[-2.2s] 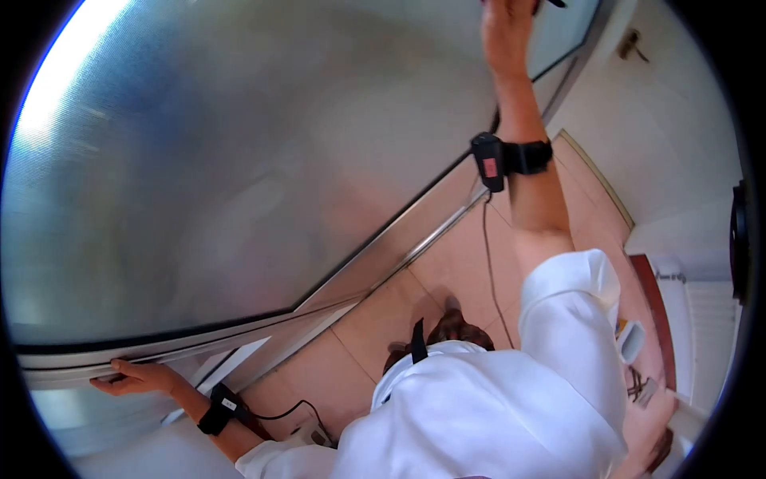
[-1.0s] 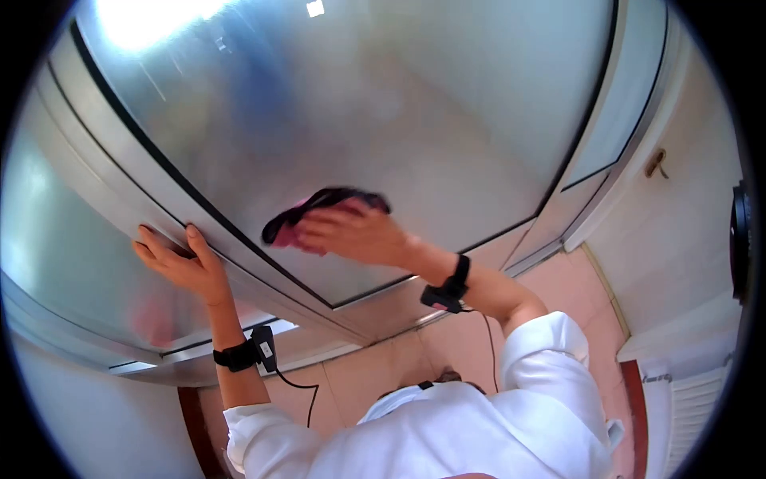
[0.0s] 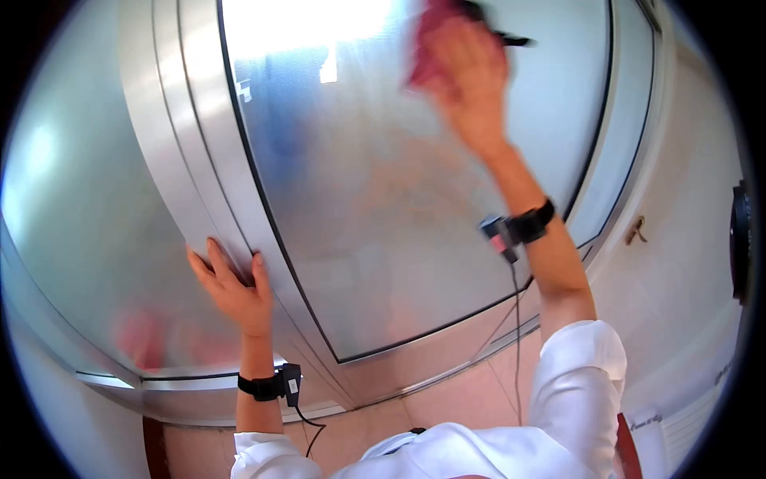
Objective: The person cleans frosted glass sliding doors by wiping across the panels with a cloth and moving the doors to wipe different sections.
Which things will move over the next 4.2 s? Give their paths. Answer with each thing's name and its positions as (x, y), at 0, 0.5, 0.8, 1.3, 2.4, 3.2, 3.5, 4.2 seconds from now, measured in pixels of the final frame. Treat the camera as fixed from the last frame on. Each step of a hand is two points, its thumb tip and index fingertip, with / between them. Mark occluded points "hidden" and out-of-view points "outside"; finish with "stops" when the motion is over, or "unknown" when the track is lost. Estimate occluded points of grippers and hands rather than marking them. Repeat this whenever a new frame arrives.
pink cleaning cloth with black trim: (455, 42) (404, 8) (326, 38) (593, 110) (578, 165) (334, 301) (403, 265) (410, 339)
left hand: (254, 254)/(210, 240) (253, 253)/(211, 240) (253, 253)/(210, 238) (253, 254)/(212, 239) (236, 257)/(187, 251) (220, 246)/(173, 235) (189, 277)/(156, 273) (200, 289)/(169, 283)
right hand: (424, 81)/(430, 42) (357, 27)/outside (305, 94)/(286, 47) (582, 102)/(595, 102) (562, 182)/(575, 160) (353, 320)/(320, 313) (403, 287)/(385, 278) (419, 326)/(423, 326)

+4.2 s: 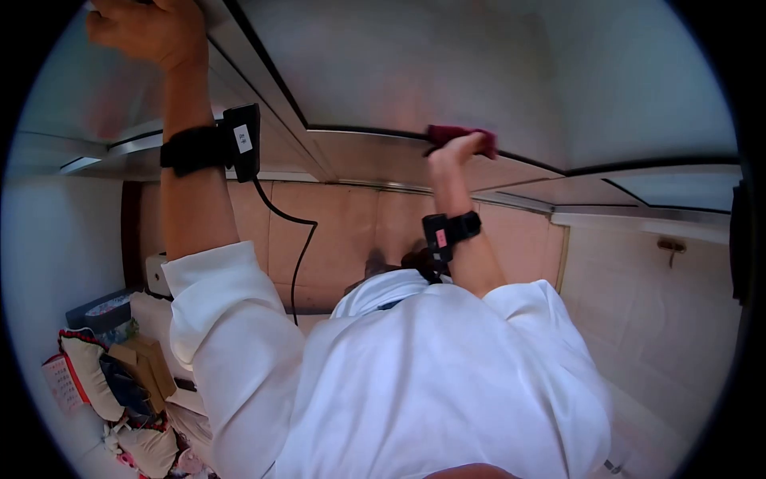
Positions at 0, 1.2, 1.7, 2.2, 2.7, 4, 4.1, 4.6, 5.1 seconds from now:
pink cleaning cloth with black trim: (462, 141) (551, 171) (565, 208) (560, 206) (594, 194) (659, 144) (656, 143) (679, 152) (703, 179)
right hand: (483, 134)/(485, 137) (559, 171)/(559, 166) (578, 219)/(577, 210) (581, 213)/(569, 200) (602, 207)/(593, 190) (641, 132)/(661, 124) (637, 129)/(656, 123) (667, 134)/(683, 141) (710, 170)/(719, 180)

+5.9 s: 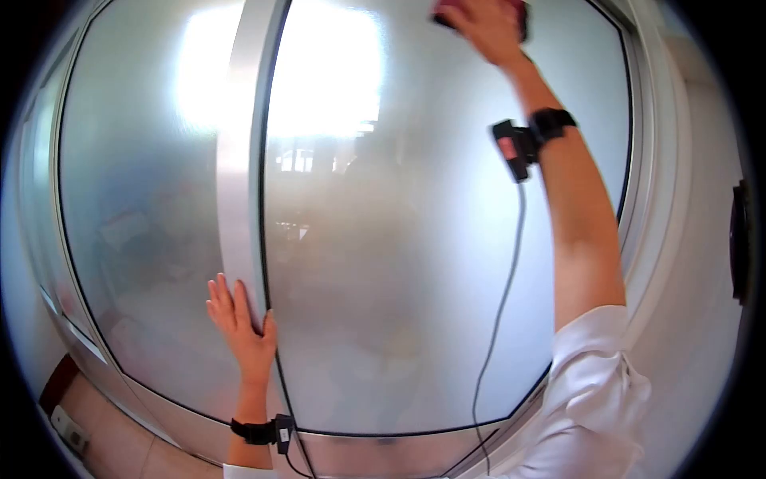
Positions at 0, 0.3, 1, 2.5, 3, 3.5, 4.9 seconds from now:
pink cleaning cloth with black trim: (481, 14) (614, 102) (502, 61) (507, 216) (326, 267) (578, 258) (435, 332)
right hand: (444, 13)/outside (602, 87)/(603, 70) (463, 40)/(485, 17) (475, 211)/(503, 180) (304, 303)/(292, 267) (562, 255)/(578, 235) (401, 353)/(402, 331)

